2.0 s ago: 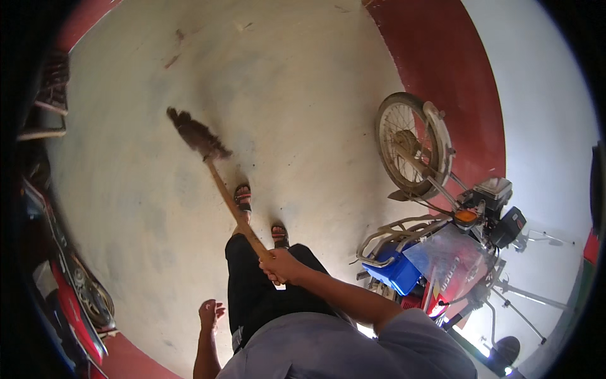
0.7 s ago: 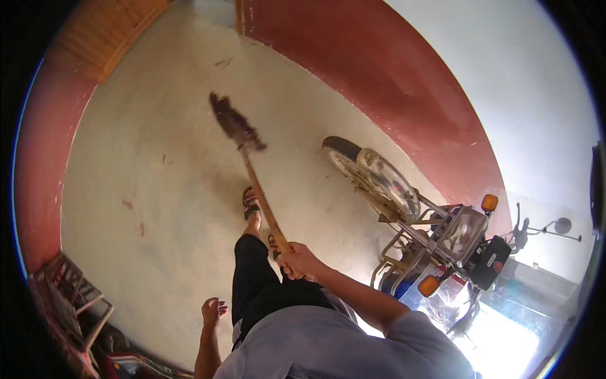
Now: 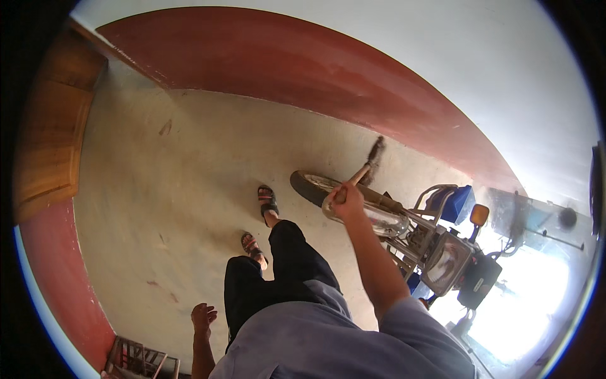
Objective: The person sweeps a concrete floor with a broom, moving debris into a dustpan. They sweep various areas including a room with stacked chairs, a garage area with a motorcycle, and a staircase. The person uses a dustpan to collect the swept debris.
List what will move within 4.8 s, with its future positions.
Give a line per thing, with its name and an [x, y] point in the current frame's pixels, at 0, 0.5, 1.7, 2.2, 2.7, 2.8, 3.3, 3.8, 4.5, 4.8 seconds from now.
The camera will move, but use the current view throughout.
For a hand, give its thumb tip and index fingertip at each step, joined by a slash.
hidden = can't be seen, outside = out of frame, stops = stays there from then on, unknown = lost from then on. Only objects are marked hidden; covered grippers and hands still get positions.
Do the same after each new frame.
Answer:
broom with wooden handle and dark bristles: [362, 172] [310, 150] [270, 178] [275, 241] [305, 250] [296, 270] [377, 266] [324, 245] [286, 241] [215, 297]
left hand: [203, 305]/[205, 303] [199, 311]/[200, 309] [190, 322]/[192, 320] [174, 310]/[177, 309] [187, 327]/[187, 324] [193, 330]/[193, 327] [190, 337]/[188, 335] [195, 348]/[194, 346] [209, 350]/[210, 348] [209, 348]/[210, 345]
right hand: [343, 183]/[344, 185] [265, 221]/[265, 212] [261, 234]/[263, 237] [298, 319]/[300, 319] [301, 317]/[304, 318] [304, 333]/[307, 334] [347, 293]/[347, 296] [305, 309]/[309, 307] [281, 300]/[285, 303] [262, 334]/[265, 334]

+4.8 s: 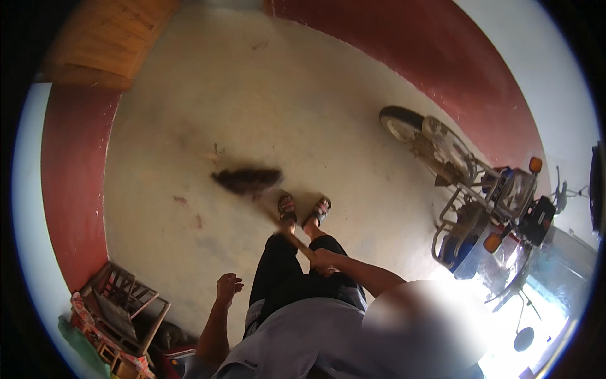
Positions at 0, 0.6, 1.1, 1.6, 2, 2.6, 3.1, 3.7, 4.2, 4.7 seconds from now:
broom with wooden handle and dark bristles: [268, 209] [352, 60] [236, 132] [287, 25] [193, 73] outside outside outside outside outside
left hand: [234, 277]/[235, 275] [252, 278]/[253, 276] [261, 250]/[262, 249] [249, 213]/[252, 214] [207, 184]/[211, 187] [167, 145]/[172, 149] [138, 78]/[141, 82] [124, 54]/[125, 59] [140, 6]/[140, 10] outside
right hand: [312, 267]/[314, 268] [357, 123]/[363, 124] [299, 170]/[305, 170] [313, 72]/[318, 72] [233, 89]/[238, 88] [238, 14]/[241, 12] outside outside outside outside

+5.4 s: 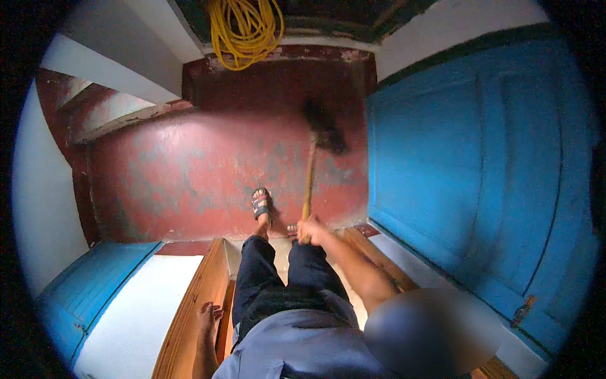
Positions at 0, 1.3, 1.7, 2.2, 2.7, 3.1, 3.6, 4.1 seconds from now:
broom with wooden handle and dark bristles: [312, 154] [218, 137] [252, 119] [194, 211] [153, 148] [111, 177] [112, 202] [80, 160]
left hand: [210, 304]/[213, 304] [277, 299]/[280, 297] [261, 300]/[264, 298] [259, 300]/[262, 297] [252, 284]/[255, 280] [239, 260]/[243, 257] [194, 264]/[199, 261] [177, 234]/[182, 232]
right hand: [296, 223]/[296, 224] [275, 186]/[278, 186] [316, 174]/[319, 173] [257, 237]/[260, 235] [199, 174]/[199, 172] [148, 166]/[151, 164] [129, 179]/[132, 177] [97, 143]/[100, 139]

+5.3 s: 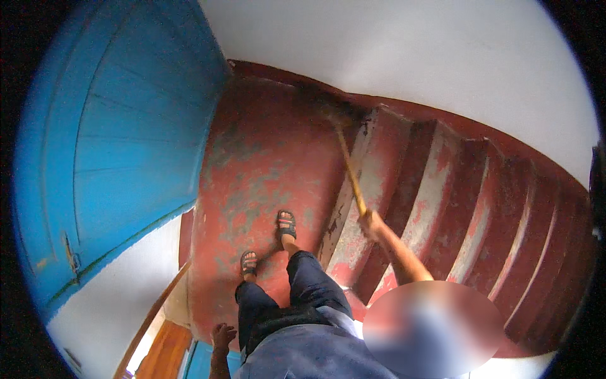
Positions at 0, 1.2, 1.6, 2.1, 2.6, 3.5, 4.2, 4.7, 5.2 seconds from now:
broom with wooden handle and dark bristles: [343, 144] [232, 239] [255, 226] [299, 161] [288, 203] [222, 269] [233, 269] [228, 311] [286, 282]
left hand: [224, 325]/[226, 324] [242, 344]/[243, 342] [228, 342]/[230, 339] [237, 363]/[240, 363] [233, 343]/[234, 343] [207, 357]/[209, 355] [229, 372]/[231, 370] [235, 373]/[237, 371] outside
right hand: [359, 221]/[360, 222] [301, 283]/[301, 275] [316, 292]/[321, 286] [307, 216]/[313, 209] [337, 280]/[340, 279] [253, 317]/[256, 319] [270, 311]/[275, 308] [281, 346]/[285, 341] [292, 318]/[293, 319]

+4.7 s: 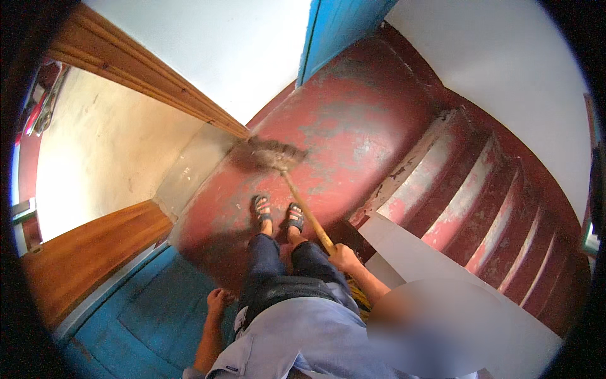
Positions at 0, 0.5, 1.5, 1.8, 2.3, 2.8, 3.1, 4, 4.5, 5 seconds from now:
broom with wooden handle and dark bristles: [290, 184] [372, 178] [320, 142] [272, 196] [283, 217] [150, 178] [174, 202] [132, 178] [105, 155] [119, 132]
left hand: [223, 290]/[225, 288] [203, 307]/[204, 306] [188, 310]/[190, 309] [188, 293]/[190, 292] [173, 282]/[176, 281] [154, 282]/[157, 280] [156, 282]/[159, 281] [152, 286]/[155, 285] [148, 280]/[152, 280] [142, 268]/[147, 269]
right hand: [332, 254]/[336, 252] [349, 229]/[350, 231] [316, 204]/[321, 201] [308, 265]/[312, 261] [276, 278]/[276, 281] [169, 240]/[172, 242] [194, 282]/[199, 284] [145, 242]/[147, 242] [114, 185]/[117, 186] [118, 168]/[120, 168]

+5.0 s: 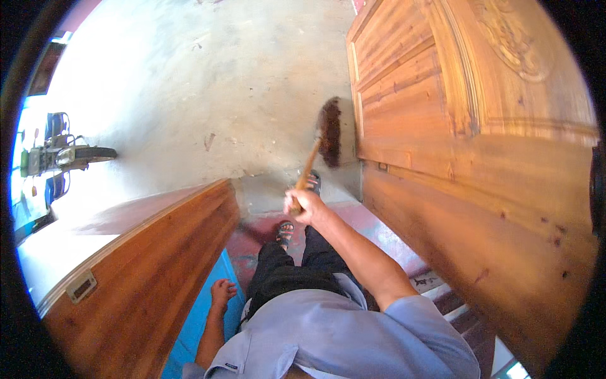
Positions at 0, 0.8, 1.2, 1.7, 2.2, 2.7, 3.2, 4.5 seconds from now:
broom with wooden handle and dark bristles: [315, 150] [295, 82] [270, 127] [216, 135] [229, 83] [233, 129] [218, 48] [137, 106]
left hand: [227, 280]/[228, 280] [235, 269]/[238, 268] [235, 269]/[239, 268] [253, 268]/[257, 267] [291, 263]/[293, 262] [290, 248]/[293, 246] [301, 248]/[304, 245] [201, 207]/[206, 206]
right hand: [289, 191]/[293, 193] [304, 135]/[309, 140] [271, 170]/[277, 172] [288, 171]/[292, 169] [279, 61]/[284, 63] [318, 111]/[321, 111] [279, 39]/[280, 40] [164, 76]/[169, 77]

